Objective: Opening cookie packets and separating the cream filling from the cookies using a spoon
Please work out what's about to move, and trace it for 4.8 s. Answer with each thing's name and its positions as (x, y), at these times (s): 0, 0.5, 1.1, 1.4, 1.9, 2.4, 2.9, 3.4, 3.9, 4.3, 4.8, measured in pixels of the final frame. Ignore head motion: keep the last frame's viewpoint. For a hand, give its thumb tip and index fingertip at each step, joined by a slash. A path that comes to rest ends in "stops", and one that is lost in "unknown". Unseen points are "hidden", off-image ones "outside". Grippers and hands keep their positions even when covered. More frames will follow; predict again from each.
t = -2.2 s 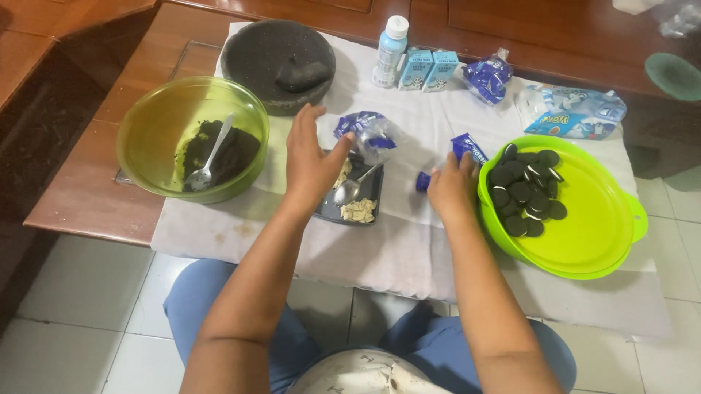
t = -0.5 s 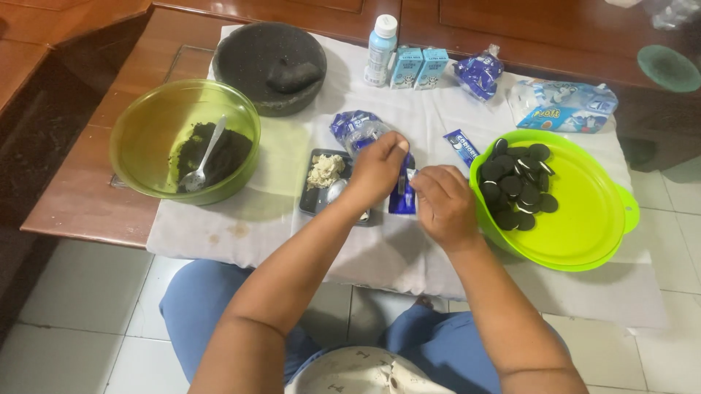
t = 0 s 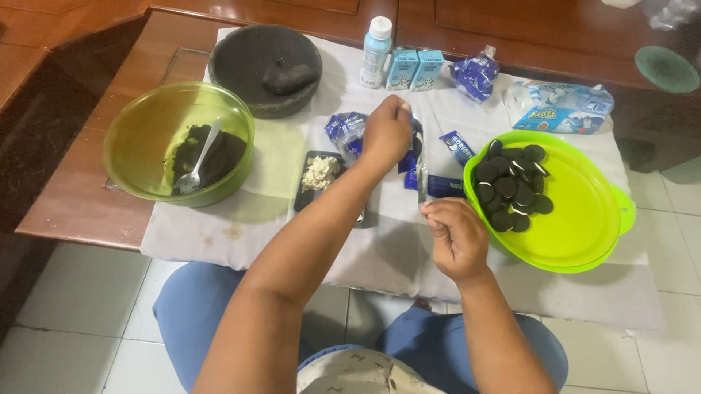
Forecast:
blue cookie packet: (414, 151) (543, 181) (542, 187) (485, 204) (467, 194) (381, 142) (362, 143) (344, 144) hidden hidden hidden
blue cookie packet: (458, 148) (458, 148) (458, 148) (458, 148) (458, 148) (458, 148) (458, 148) (458, 148) (445, 140) (423, 134) (402, 183)
left hand: (406, 108)/(409, 115) (533, 138)/(521, 139) (561, 141)/(571, 118) (535, 167)/(553, 141) (425, 180)/(430, 175) (346, 153)/(332, 147) (345, 151)/(352, 158) (326, 142)/(326, 150) (328, 142)/(319, 148) (332, 142)/(317, 139) (388, 165)/(388, 146)
right hand: (432, 215)/(428, 219) (612, 206)/(607, 207) (621, 202)/(616, 204) (512, 186)/(517, 189) (475, 189)/(480, 190) (393, 147)/(398, 139) (332, 152)/(346, 168) (362, 156)/(358, 146) (443, 149)/(461, 134) (425, 146)/(435, 126) (411, 174)/(397, 161)

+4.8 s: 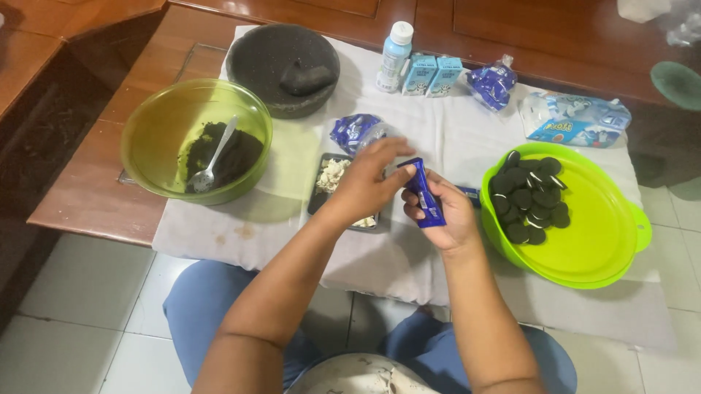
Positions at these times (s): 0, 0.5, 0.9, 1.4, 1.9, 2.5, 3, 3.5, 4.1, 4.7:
clear plastic bag of blue wrappers: (358, 134) (358, 134) (358, 134) (358, 134) (358, 134) (358, 134) (358, 134) (354, 131) (374, 128) (365, 136)
blue cookie packet: (422, 193) (422, 209) (424, 219) (431, 198) (448, 180) (568, 201) (450, 225) (390, 144) hidden hidden
blue cookie packet: (450, 196) (450, 196) (450, 196) (450, 196) (450, 196) (450, 196) (450, 196) (450, 196) (450, 196) (427, 183)
left hand: (412, 174)/(412, 155) (426, 188)/(427, 188) (426, 199)/(435, 197) (428, 161)/(438, 169) (438, 135)/(446, 142) (545, 150)/(541, 151) (481, 185)/(482, 164) (367, 150)/(354, 153) (362, 154)/(368, 146) (347, 151)/(344, 149)
right hand: (431, 184)/(417, 170) (438, 198)/(442, 180) (439, 197)/(437, 195) (444, 226)/(439, 230) (470, 243)/(465, 247) (672, 238)/(673, 242) (467, 200)/(475, 196) (399, 143)/(403, 137) (347, 175)/(366, 164) (417, 176)/(419, 167)

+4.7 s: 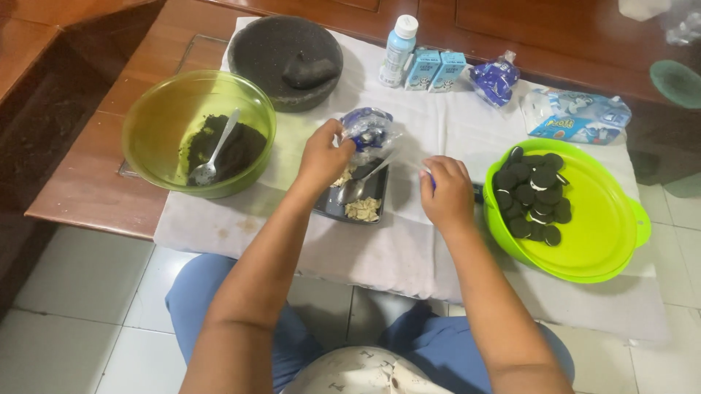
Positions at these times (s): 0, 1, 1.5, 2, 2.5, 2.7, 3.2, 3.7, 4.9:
clear plastic bag of blue wrappers: (369, 131) (378, 134) (378, 134) (378, 134) (378, 134) (378, 134) (378, 134) (378, 134) (388, 121)
blue cookie packet: (430, 178) (416, 211) (419, 206) (438, 152) (547, 183) (577, 189) (588, 190) (586, 193) hidden
left hand: (351, 146)/(348, 144) (421, 195)/(427, 189) (427, 162)/(434, 167) (435, 111)/(439, 117) (545, 153)/(533, 158) (561, 158)/(546, 179) (577, 163)/(565, 170) (569, 168)/(564, 172) (376, 142)/(379, 134)
right hand: (421, 172)/(423, 162) (431, 196)/(429, 188) (438, 195)/(432, 196) (480, 222)/(476, 224) (554, 201)/(556, 209) (609, 205)/(614, 206) (629, 204)/(634, 207) (630, 207)/(641, 207) (368, 135)/(378, 145)

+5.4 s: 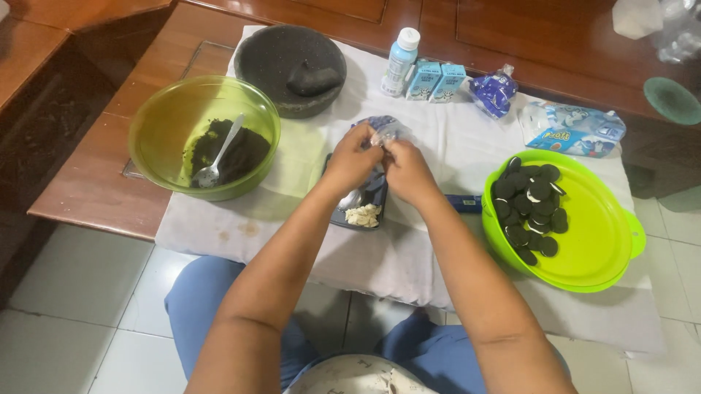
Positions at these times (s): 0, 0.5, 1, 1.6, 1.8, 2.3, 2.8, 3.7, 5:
blue cookie packet: (464, 204) (440, 213) (413, 224) (423, 224) (429, 207) (417, 201) (419, 222) (525, 198) (440, 179)
left hand: (380, 153)/(379, 147) (360, 157)/(354, 143) (386, 163)/(385, 135) (415, 230)/(415, 207) (416, 217)/(406, 188) (413, 180)/(414, 175) (430, 187)/(433, 192) (538, 142)/(533, 145) (383, 163)/(370, 153)
right hand: (384, 157)/(377, 156) (434, 187)/(445, 172) (417, 221)/(418, 205) (414, 227)/(426, 206) (434, 201)/(443, 197) (423, 209)/(433, 200) (437, 197)/(434, 200) (581, 217)/(571, 225) (449, 173)/(458, 169)

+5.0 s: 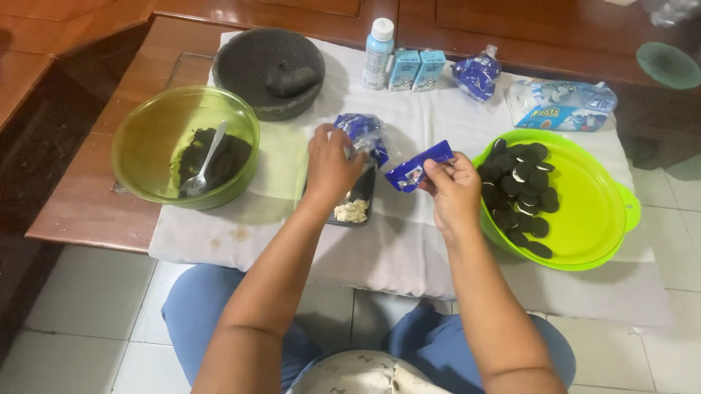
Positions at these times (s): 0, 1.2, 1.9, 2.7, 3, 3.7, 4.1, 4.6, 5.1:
clear plastic bag of blue wrappers: (363, 136) (427, 185) (411, 186) (403, 212) (395, 214) (404, 199) (412, 201) (406, 204) (419, 202)
left hand: (363, 157)/(348, 148) (427, 167)/(430, 174) (412, 194)/(412, 177) (384, 206)/(394, 202) (377, 200)/(388, 180) (389, 201)/(396, 154) (419, 204)/(410, 146) (396, 158)/(414, 145) (422, 186)/(419, 143)
right hand: (428, 161)/(436, 156) (425, 202)/(427, 197) (409, 191)/(419, 189) (446, 188)/(420, 142) (478, 89)/(472, 82) (418, 195)/(406, 166) (418, 172)/(411, 160) (426, 211)/(413, 179) (449, 198)/(429, 169)

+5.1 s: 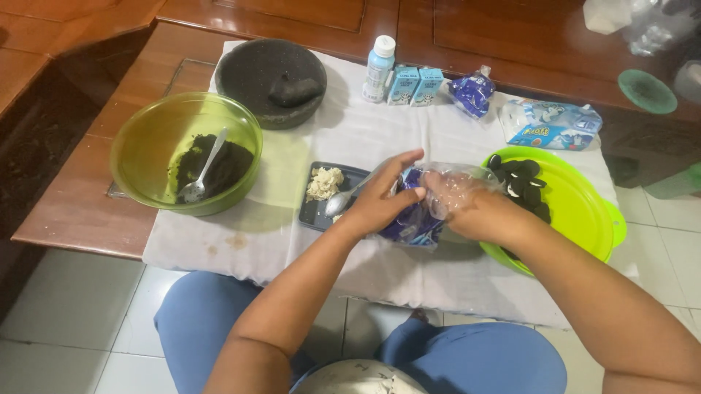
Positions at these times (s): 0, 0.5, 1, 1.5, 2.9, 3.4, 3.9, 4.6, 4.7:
clear plastic bag of blue wrappers: (418, 210) (419, 200) (405, 213) (414, 228) (427, 210) (430, 218) (398, 187) (407, 228) (389, 228)
left hand: (424, 195)/(422, 152) (402, 148)/(405, 167) (394, 161)/(399, 176) (431, 213)/(408, 168) (410, 184)/(426, 189) (437, 196)/(430, 192) (397, 147)/(414, 146) (428, 188)/(422, 206) (409, 187)/(397, 208)
right hand: (448, 207)/(429, 178) (415, 188)/(425, 176) (457, 122)/(471, 136) (421, 117)/(441, 133) (473, 100)/(456, 121) (445, 119)/(427, 115) (402, 169)/(396, 169) (491, 102)/(479, 98) (461, 156)/(536, 63)

